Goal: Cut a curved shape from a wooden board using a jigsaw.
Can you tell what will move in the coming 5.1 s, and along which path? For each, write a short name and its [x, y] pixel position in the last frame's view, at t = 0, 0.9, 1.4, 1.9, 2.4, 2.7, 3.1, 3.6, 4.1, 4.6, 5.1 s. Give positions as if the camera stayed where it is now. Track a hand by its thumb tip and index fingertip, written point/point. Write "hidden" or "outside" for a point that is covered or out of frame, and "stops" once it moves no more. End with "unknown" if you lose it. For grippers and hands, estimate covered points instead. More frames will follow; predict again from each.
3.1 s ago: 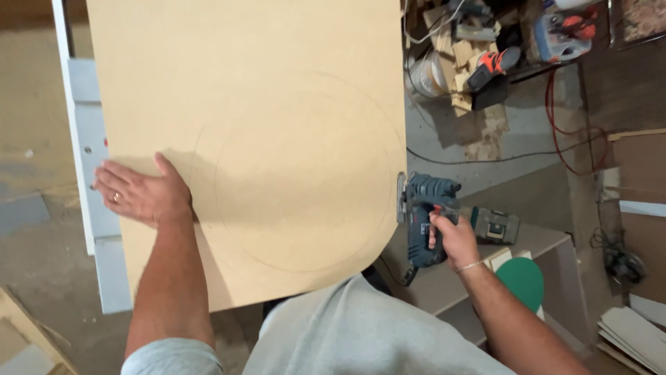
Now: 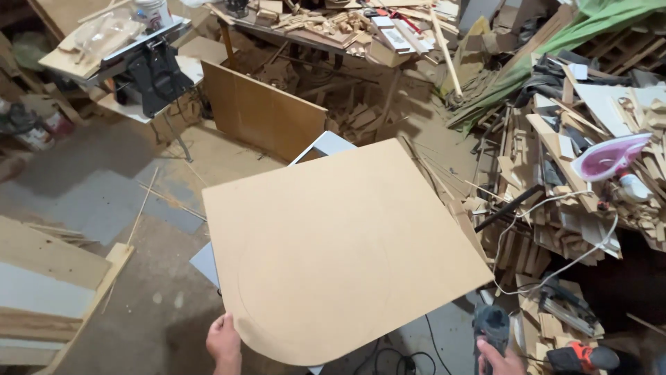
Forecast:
tan wooden board with a rounded corner: [338, 243] [354, 232] [354, 225] [346, 222] [350, 212] [351, 210] [344, 217] [344, 200] [347, 187] stops
blue-gray corded jigsaw: [491, 328] [438, 230] [427, 222] [418, 205] [405, 170] [401, 176] [423, 177] [445, 180] [412, 189] [390, 207] [391, 213]
left hand: [228, 315]/[228, 317] [302, 343]/[281, 364] [377, 324]/[386, 332] [401, 306]/[411, 311] [429, 269]/[437, 276] [394, 304]/[387, 311] [345, 338]/[352, 348] [397, 298]/[404, 294] [377, 292]/[391, 292] [395, 283]/[408, 286] [384, 291]/[389, 293]
right hand: [482, 339]/[481, 340] [450, 262]/[444, 246] [442, 256]/[429, 235] [439, 231]/[423, 215] [425, 165]/[417, 149] [427, 176]/[418, 164] [450, 187]/[445, 176] [471, 191]/[470, 186] [440, 196]/[438, 189] [419, 208]/[420, 201] [435, 209]/[420, 200]

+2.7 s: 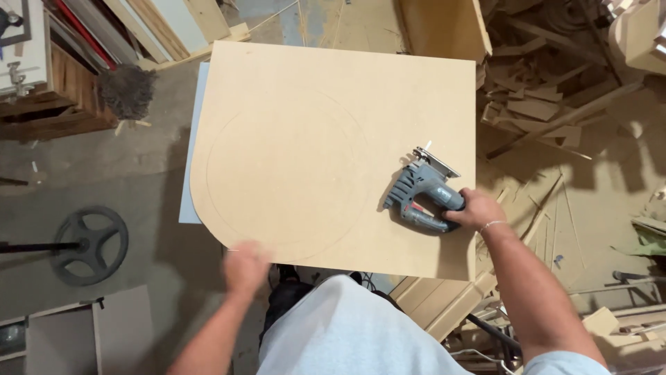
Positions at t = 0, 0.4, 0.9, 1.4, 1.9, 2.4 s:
tan wooden board with a rounded corner: [338, 158] [337, 160] [353, 147] [366, 139] [371, 139] [371, 136]
blue-gray corded jigsaw: [424, 187] [438, 213] [440, 239] [397, 204] [354, 192] [355, 200]
left hand: [268, 255]/[257, 251] [215, 226]/[220, 239] [286, 257]/[300, 262] [278, 235]/[288, 248] [300, 248]/[306, 262] [290, 241]/[292, 248]
right hand: [443, 216]/[459, 198] [443, 250]/[463, 239] [441, 277]/[456, 274] [406, 241]/[423, 236] [374, 225]/[388, 222] [391, 245]/[398, 224]

